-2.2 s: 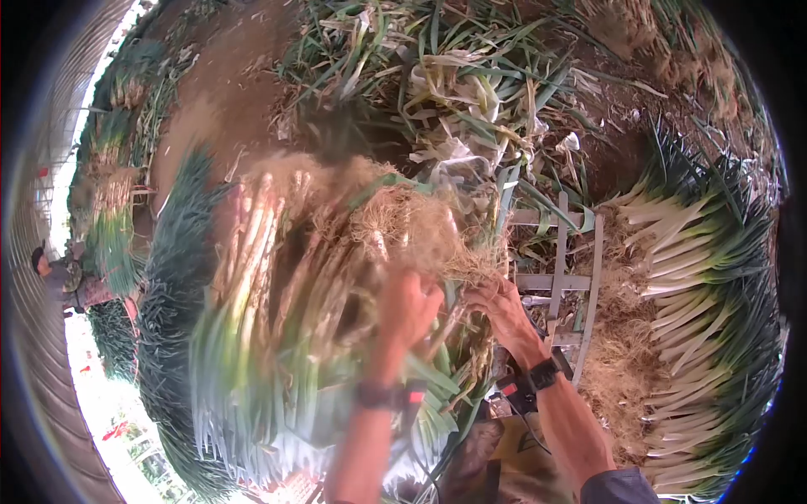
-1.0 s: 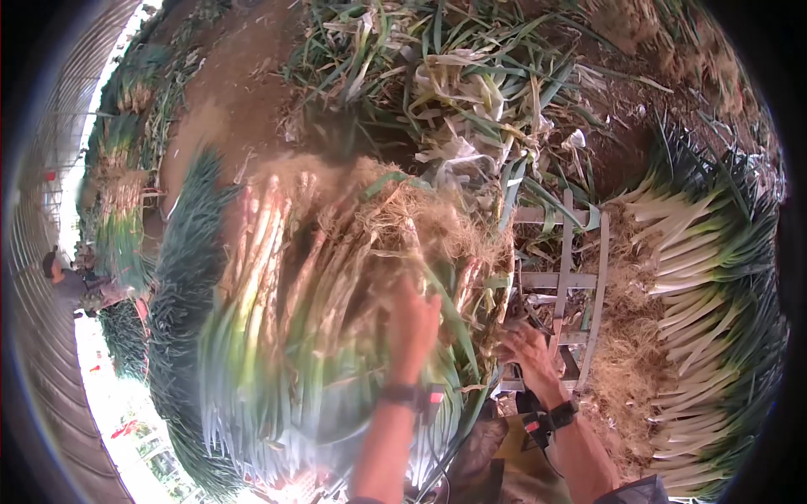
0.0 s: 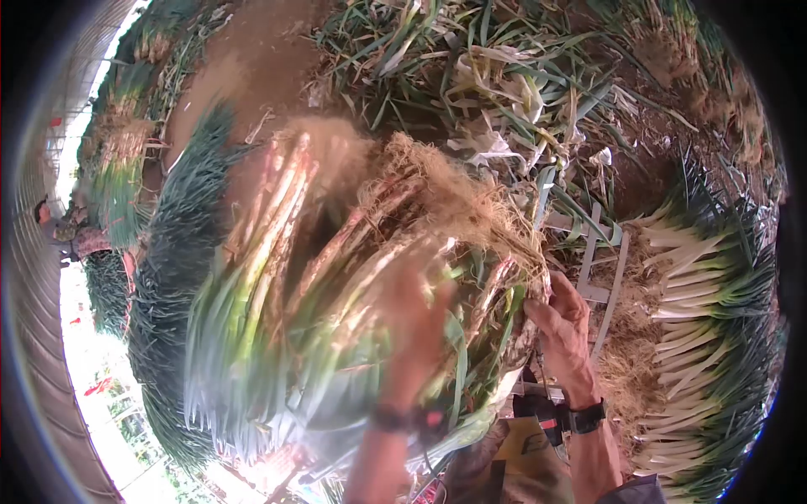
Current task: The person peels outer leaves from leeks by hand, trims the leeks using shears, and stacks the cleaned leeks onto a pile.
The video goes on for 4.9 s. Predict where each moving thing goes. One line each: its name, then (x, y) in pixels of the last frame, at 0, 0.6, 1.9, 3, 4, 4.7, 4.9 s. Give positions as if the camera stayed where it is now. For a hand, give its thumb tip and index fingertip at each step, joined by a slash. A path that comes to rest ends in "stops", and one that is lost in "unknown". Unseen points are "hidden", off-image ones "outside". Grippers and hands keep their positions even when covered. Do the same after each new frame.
bunch of unpeeled leeks: (353, 321) (391, 330) (374, 349) (357, 378) (391, 405) (411, 318) (409, 314)
leek with muddy stalk: (512, 365) (529, 374) hidden hidden hidden hidden hidden
left hand: (450, 291)/(425, 258) (445, 286)/(432, 274) (451, 367)/(438, 339) (449, 413)/(457, 381) (512, 456)/(519, 421) (465, 284)/(442, 243) (439, 281)/(411, 247)
right hand: (536, 306)/(527, 273) (593, 282)/(577, 264) (525, 334)/(510, 313) (554, 332)/(549, 306) (750, 309)/(757, 255) (566, 380)/(570, 364) (558, 383)/(561, 377)

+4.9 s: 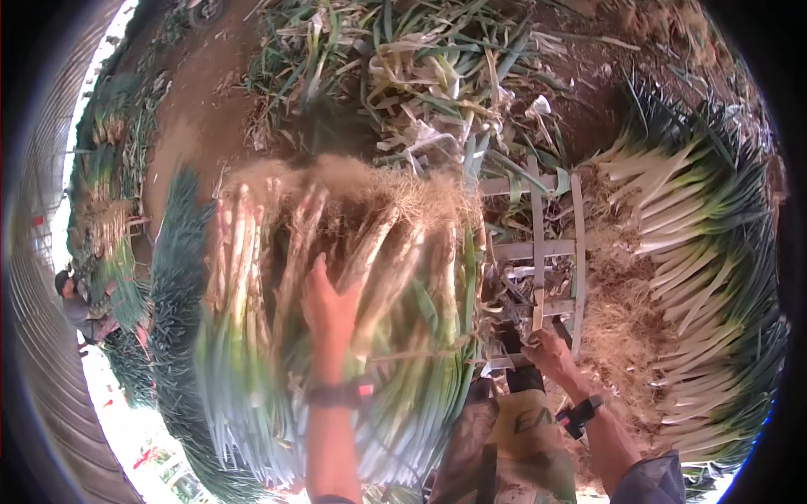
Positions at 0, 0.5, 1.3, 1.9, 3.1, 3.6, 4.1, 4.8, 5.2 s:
bunch of unpeeled leeks: (363, 315) (345, 334) stops
dark metal shears: (512, 300) (512, 300) (512, 300) (522, 295) (521, 391) (484, 430) (441, 495) (365, 467) (370, 441)
left hand: (354, 281)/(323, 258) (398, 399)/(392, 394) (441, 442)/(434, 437) (461, 420)/(455, 416) (440, 450)/(440, 447) (442, 465)/(442, 458) (450, 471)/(452, 464) (433, 455)/(434, 451) (430, 448)/(431, 443)
right hand: (528, 350)/(532, 342) (532, 314)/(538, 287) (539, 301)/(536, 288) (539, 304)/(541, 299) (544, 416)/(534, 403) (498, 456)/(493, 435) outside/(445, 479) (391, 499)/(366, 479) (385, 463)/(379, 439)

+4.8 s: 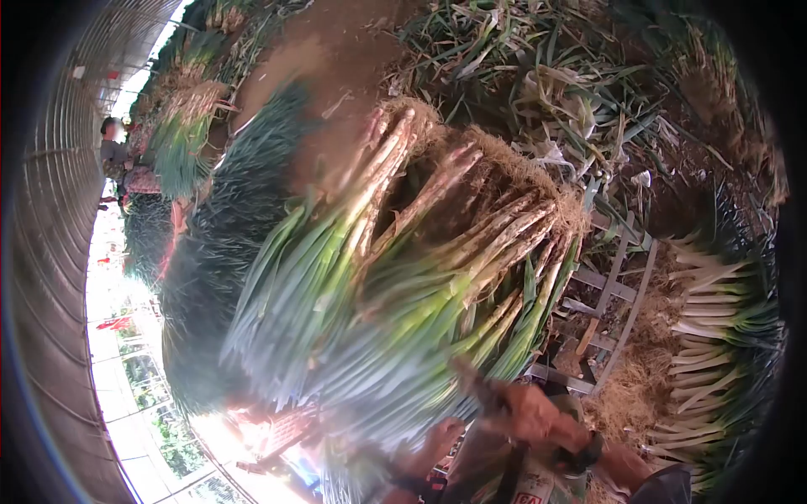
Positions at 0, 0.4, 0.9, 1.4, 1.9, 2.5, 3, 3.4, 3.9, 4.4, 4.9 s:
dark metal shears: (482, 388) (480, 369) (577, 337) (597, 354) (605, 357) (605, 350) (603, 358) (582, 368) (570, 367) (585, 342) (607, 306)
long leek with roots: hidden hidden (571, 304) (581, 317) (582, 310) (577, 300) (584, 298) (583, 297) (579, 299) stops
long leek with roots: (530, 297) (530, 297) (530, 297) (530, 297) (530, 297) (530, 297) (550, 269) (543, 275) stops
left hand: (459, 429)/(459, 426) (460, 420)/(460, 417) (471, 405)/(468, 402) (544, 361)/(540, 347) (558, 335)/(560, 320) (572, 305)/(566, 291) (588, 285)/(578, 269) (563, 321)/(567, 299) (563, 319)/(564, 301) (564, 318)/(563, 307) (569, 309)/(565, 299)
right hand: (478, 435)/(463, 406) (478, 398)/(480, 373) (563, 369)/(581, 335) (591, 386)/(612, 358) (600, 380)/(617, 359) (603, 370)/(621, 350) (595, 380)/(617, 360) (578, 392)/(596, 373) (568, 392)/(587, 369) (581, 361)/(600, 341) (606, 319)/(619, 311)

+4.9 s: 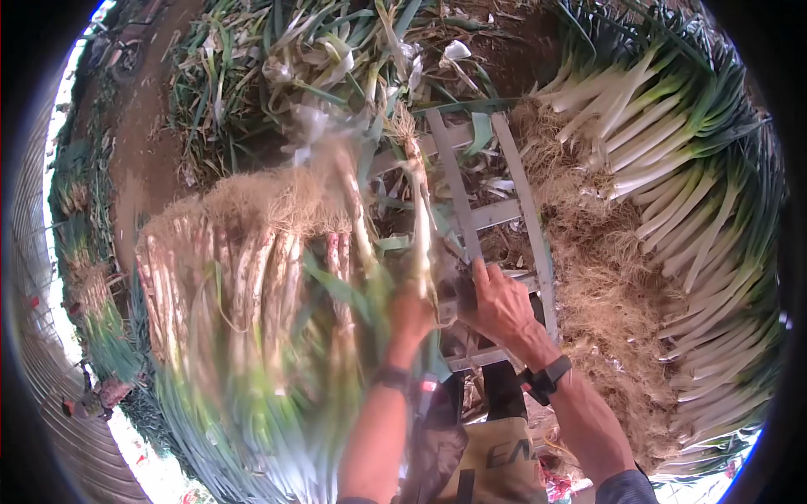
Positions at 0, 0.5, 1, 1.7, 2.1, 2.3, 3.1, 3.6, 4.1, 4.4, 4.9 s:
dark metal shears: (456, 275) (473, 301) (470, 352) (466, 337) (463, 306) (459, 283) (503, 326) (501, 348) (445, 355) (432, 323) (399, 250)
long leek with roots: (422, 275) (423, 277) (427, 279) (427, 281) (426, 278) (427, 278) (440, 279) (463, 296) stops
left hand: (425, 296)/(414, 285) (425, 302)/(415, 292) (430, 300)/(404, 267) (435, 298)/(412, 278) (432, 298)/(411, 276) (430, 299)/(415, 278) (448, 297)/(439, 292) (431, 326)/(418, 306) (398, 315)/(373, 294) (397, 302)/(376, 286) (399, 305)/(374, 293)
right hand: (465, 294)/(480, 269) (484, 331)/(500, 298) (485, 399)/(495, 353) (471, 386)/(487, 335) (468, 338)/(486, 294) (467, 313)/(483, 279) (516, 373)/(528, 314) (510, 393)/(521, 335) (462, 394)/(462, 342) (445, 348)/(450, 307) (410, 280)/(420, 242)

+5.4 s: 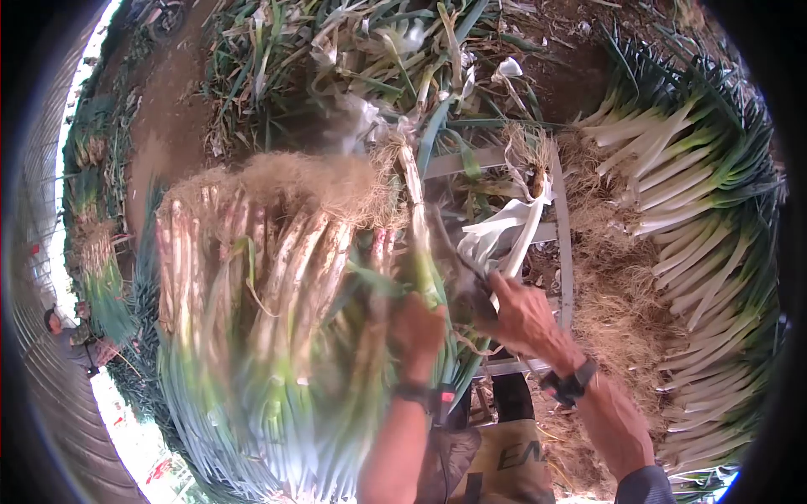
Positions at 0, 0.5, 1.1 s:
dark metal shears: (470, 283) (504, 371) (505, 346)
long leek with roots: (425, 267) (435, 283) (478, 309)
left hand: (440, 311)/(418, 301) (454, 324)/(435, 310) (479, 361)/(467, 344)
right hand: (480, 311)/(489, 284) (516, 412)/(525, 361) (511, 380)/(524, 330)

